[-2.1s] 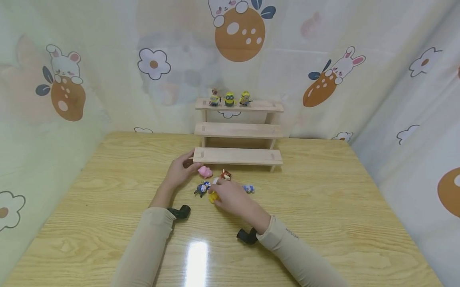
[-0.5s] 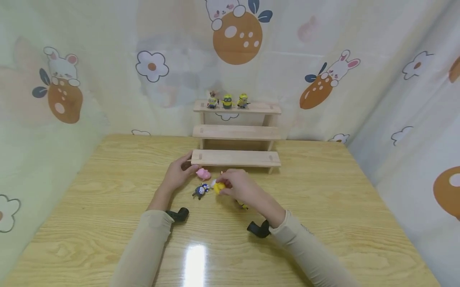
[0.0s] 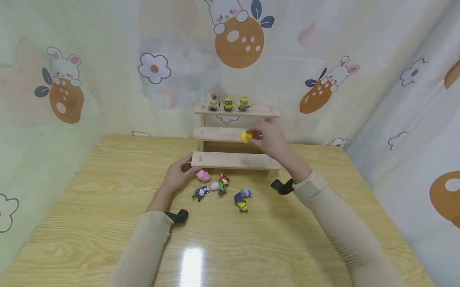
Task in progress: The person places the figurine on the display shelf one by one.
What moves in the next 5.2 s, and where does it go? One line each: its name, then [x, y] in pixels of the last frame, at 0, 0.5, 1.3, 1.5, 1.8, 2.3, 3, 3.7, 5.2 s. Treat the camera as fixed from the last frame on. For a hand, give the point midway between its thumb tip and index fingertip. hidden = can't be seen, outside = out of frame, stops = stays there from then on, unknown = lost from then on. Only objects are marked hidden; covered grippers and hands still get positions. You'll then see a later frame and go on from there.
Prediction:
yellow duck figurine: [247, 137] [260, 110] stops
right hand: [254, 138] [267, 111] [265, 109] [264, 109] [265, 110] [267, 108] [251, 140] [219, 169] [206, 185]

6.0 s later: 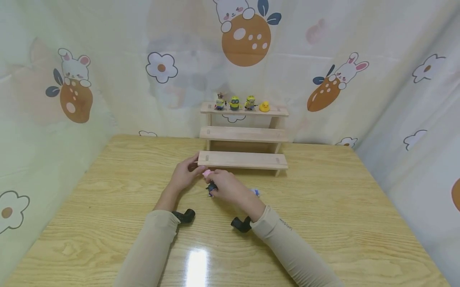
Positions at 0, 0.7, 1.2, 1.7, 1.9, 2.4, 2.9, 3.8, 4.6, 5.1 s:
dark purple and white figurine: [211, 189] [211, 189] [211, 188] [214, 148] [215, 133] [214, 127] stops
right hand: [218, 185] [218, 186] [218, 184] [221, 146] [222, 131] [222, 122] [221, 122] [221, 120] [214, 171] [216, 175]

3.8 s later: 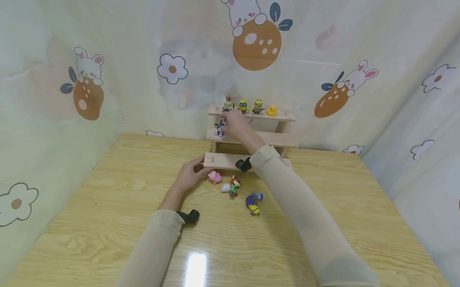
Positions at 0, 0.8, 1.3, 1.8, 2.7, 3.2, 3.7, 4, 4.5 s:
pink pig figurine: [215, 177] [214, 176] [215, 176] [216, 179] [211, 188] [212, 192] [211, 193] [210, 193] [213, 186]
right hand: [228, 122] [220, 173] [222, 176] [222, 177] [218, 184] [216, 190] [217, 192] [217, 192] [218, 185]

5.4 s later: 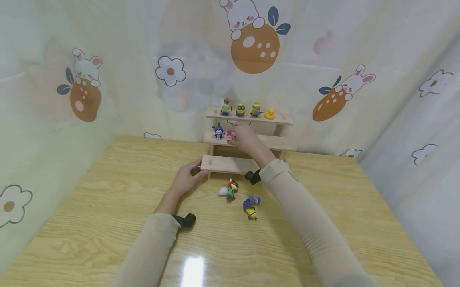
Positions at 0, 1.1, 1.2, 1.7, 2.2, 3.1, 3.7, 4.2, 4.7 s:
right hand: [236, 137] [228, 177] [227, 183] [225, 191] [220, 189] [222, 193] [224, 191] [224, 190] [227, 183]

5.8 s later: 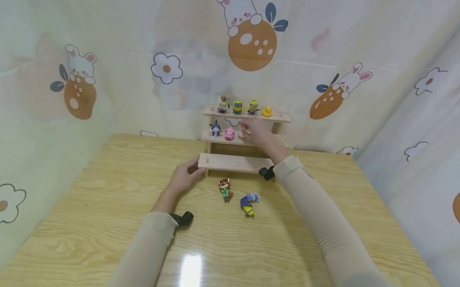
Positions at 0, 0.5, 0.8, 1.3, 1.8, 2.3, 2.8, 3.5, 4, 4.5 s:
right hand: [247, 128] [246, 129] [246, 129] [246, 129] [245, 130] [246, 128] [247, 127] [238, 166] [228, 184] [228, 184]

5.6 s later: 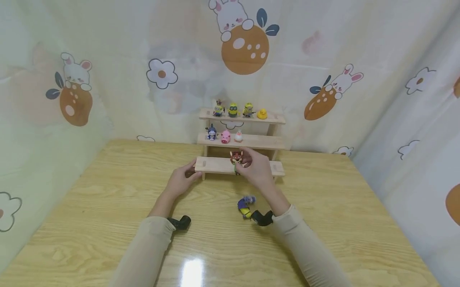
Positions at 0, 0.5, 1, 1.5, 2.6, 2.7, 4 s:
fox figurine in green shirt: [237, 161] [256, 133] [253, 128] stops
right hand: [244, 155] [264, 129] [261, 124] [261, 125] [261, 125] [262, 125] [253, 199]

